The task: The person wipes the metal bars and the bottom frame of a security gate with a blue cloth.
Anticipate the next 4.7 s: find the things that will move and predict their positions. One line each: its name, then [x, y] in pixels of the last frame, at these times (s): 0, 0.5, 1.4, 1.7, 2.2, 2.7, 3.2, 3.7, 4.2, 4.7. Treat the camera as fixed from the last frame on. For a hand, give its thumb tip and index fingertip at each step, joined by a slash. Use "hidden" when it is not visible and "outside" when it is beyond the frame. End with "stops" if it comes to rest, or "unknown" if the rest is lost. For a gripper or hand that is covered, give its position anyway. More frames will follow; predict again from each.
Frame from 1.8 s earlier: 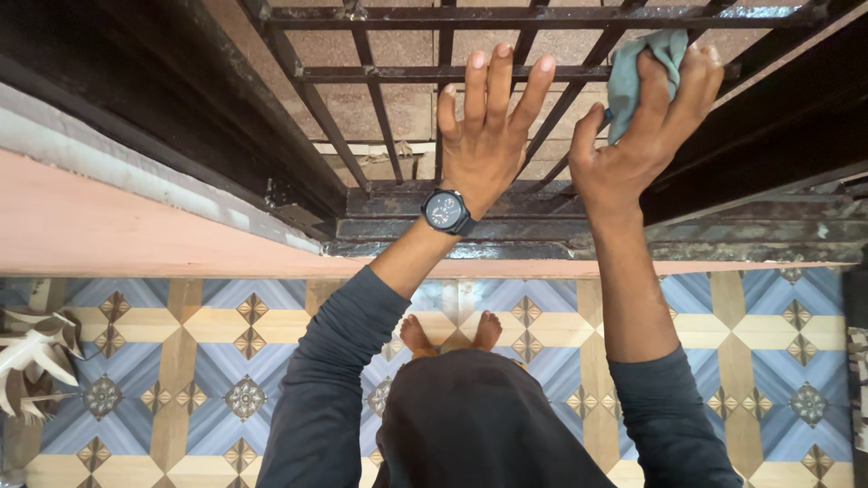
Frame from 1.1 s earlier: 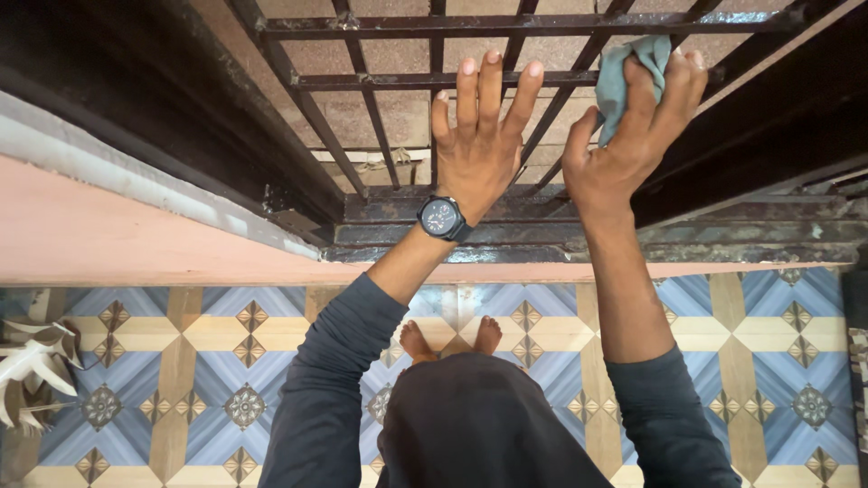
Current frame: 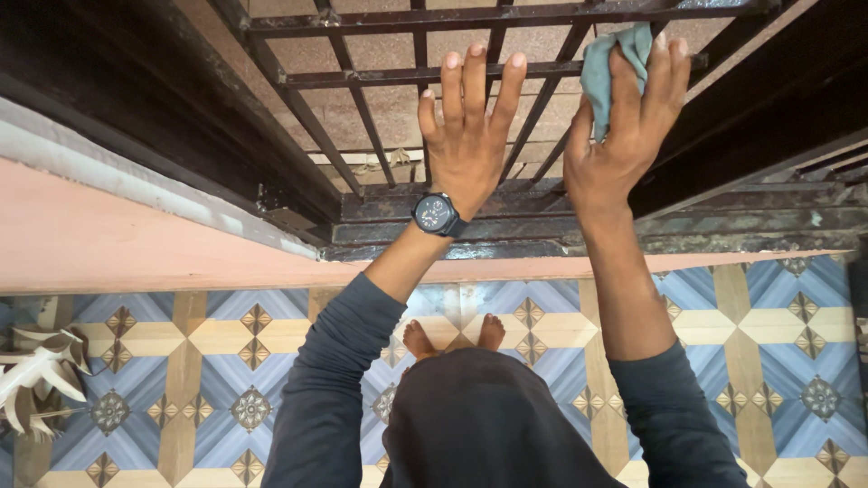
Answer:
blue cloth: [609, 70] [614, 115] [537, 199] [558, 153] [554, 154] [583, 120] [570, 150] [532, 141] [508, 168] [495, 188]
left hand: [471, 107]/[509, 67] [506, 101]/[510, 56] [505, 92]/[510, 57] [502, 87]/[504, 58] [502, 93]/[502, 64] [500, 87]/[503, 50] [507, 98]/[508, 49] [507, 99]/[501, 63] [512, 79]/[510, 61] [506, 77]/[504, 61]
right hand: [595, 97]/[617, 57] [602, 131]/[629, 103] [538, 189]/[552, 173] [560, 159]/[591, 130] [554, 154]/[567, 134] [577, 131]/[605, 102] [562, 159]/[588, 142] [519, 147]/[538, 131] [502, 158]/[514, 140] [491, 180]/[499, 166]

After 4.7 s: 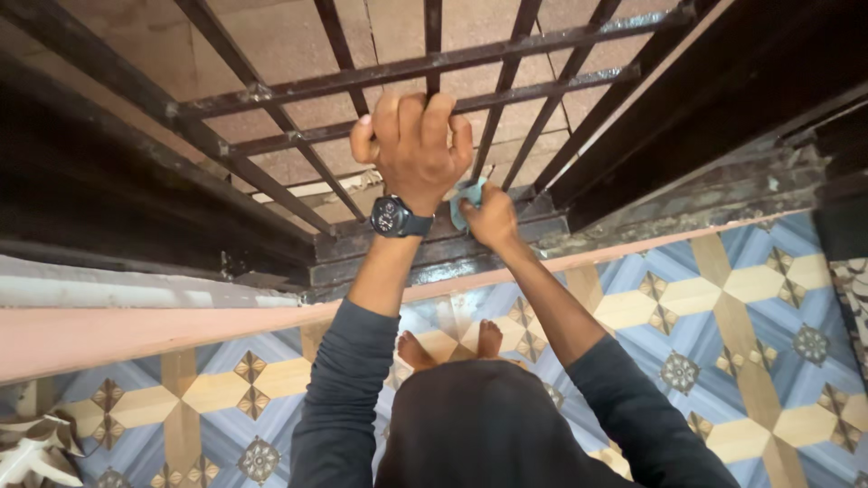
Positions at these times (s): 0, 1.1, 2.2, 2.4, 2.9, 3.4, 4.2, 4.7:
blue cloth: [467, 202] [480, 197] [484, 188] [485, 186] [516, 201] [485, 189] hidden hidden
right hand: [461, 195]/[467, 180] [489, 215]/[485, 197] [483, 214]/[479, 198] [485, 212]/[481, 192] [505, 207]/[508, 193] [486, 202]/[488, 188] [448, 210]/[447, 207] [450, 223]/[444, 210]

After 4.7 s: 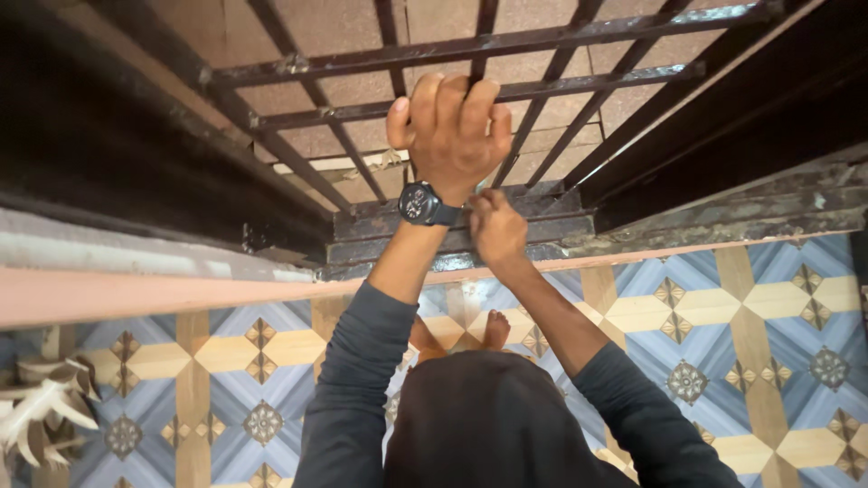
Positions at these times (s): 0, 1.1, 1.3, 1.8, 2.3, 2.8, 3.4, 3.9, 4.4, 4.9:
blue cloth: hidden [451, 210] [441, 212] [448, 195] [453, 205] [453, 206] [456, 202] [433, 196] [431, 200] [426, 207]
left hand: [489, 95]/[490, 81] [439, 218]/[433, 231] [436, 218]/[426, 225] [452, 220]/[457, 206] [456, 232]/[449, 196] [453, 240]/[465, 200] [454, 232]/[462, 196] [427, 207]/[405, 177] [425, 193]/[419, 175] [433, 189]/[419, 188]
right hand: [472, 216]/[468, 202] [502, 189]/[520, 155] [492, 189]/[496, 174] [493, 199]/[499, 172] [493, 196]/[499, 170] [488, 188]/[497, 167] [495, 178]/[504, 166] stops

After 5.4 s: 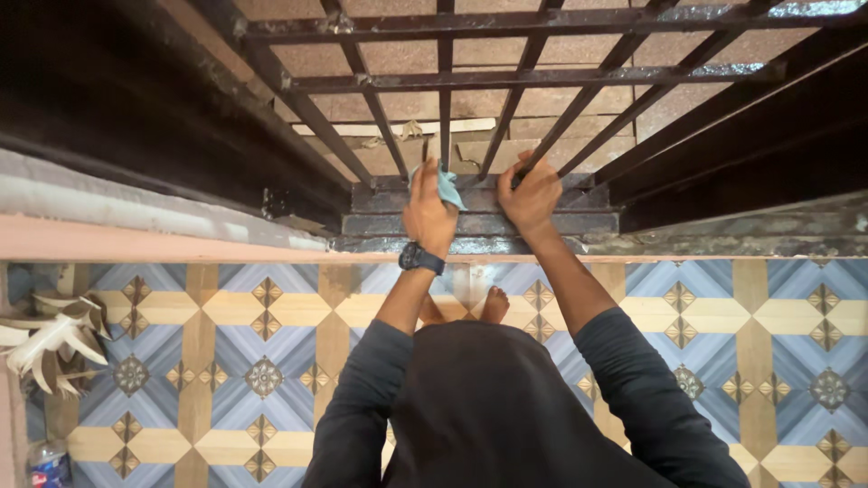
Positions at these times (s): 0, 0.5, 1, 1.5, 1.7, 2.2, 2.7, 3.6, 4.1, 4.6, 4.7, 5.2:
blue cloth: [443, 187] [431, 200] [429, 192] [430, 214] [399, 193] [403, 197] [396, 171] [384, 134] [408, 203] [453, 163] [453, 172] [461, 139]
left hand: [443, 190]/[431, 155] [429, 209]/[436, 173] [430, 198]/[422, 163] [434, 212]/[433, 188] [402, 197]/[382, 167] [395, 193]/[390, 166] [410, 161]/[405, 161] [384, 104]/[373, 102] [409, 207]/[404, 171] [453, 149]/[436, 126] [455, 151]/[442, 130] [462, 121]/[440, 101]

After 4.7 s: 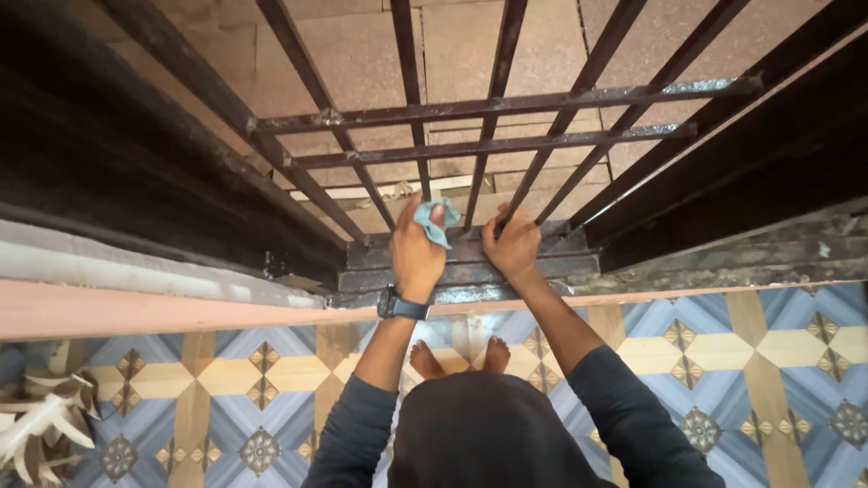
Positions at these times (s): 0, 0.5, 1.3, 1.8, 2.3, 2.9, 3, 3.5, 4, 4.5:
blue cloth: [435, 220] [440, 191] [439, 227] [442, 218] [478, 225] [485, 225] [490, 209] [480, 233] [565, 190] [514, 233]
left hand: [437, 200]/[425, 182] [440, 175]/[420, 159] [438, 210]/[422, 200] [441, 207]/[428, 195] [487, 211]/[464, 190] [491, 211]/[483, 204] [497, 191]/[487, 185] [487, 217]/[476, 207] [567, 188]/[534, 138] [517, 223]/[508, 198]
right hand: [492, 218]/[502, 208] [494, 216]/[502, 204] [490, 222]/[498, 212] [492, 221]/[501, 210] [485, 224]/[497, 212] [484, 223]/[500, 213] [483, 222]/[498, 213] [483, 226]/[501, 215] [484, 227]/[498, 209] [483, 234]/[499, 209]

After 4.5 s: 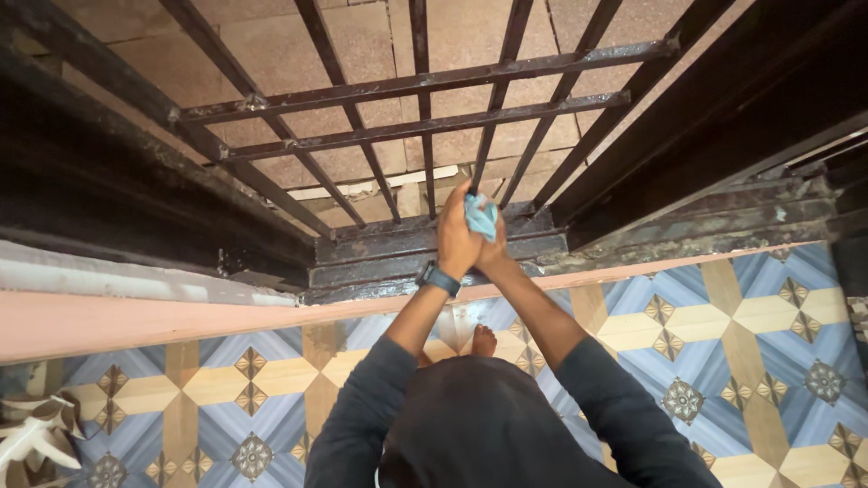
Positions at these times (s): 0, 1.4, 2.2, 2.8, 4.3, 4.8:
blue cloth: [481, 217] [528, 147] [547, 122] [598, 161] [531, 137] [481, 151]
left hand: [483, 206]/[472, 182] [455, 139]/[441, 128] [454, 138]/[435, 127] [452, 146]/[434, 132] [456, 144]/[437, 135] [457, 150]/[437, 143]
right hand: [455, 222]/[469, 195] [532, 145]/[544, 123] [535, 127]/[552, 102] [601, 175]/[632, 144] [542, 136]/[558, 98] [484, 166]/[485, 119]

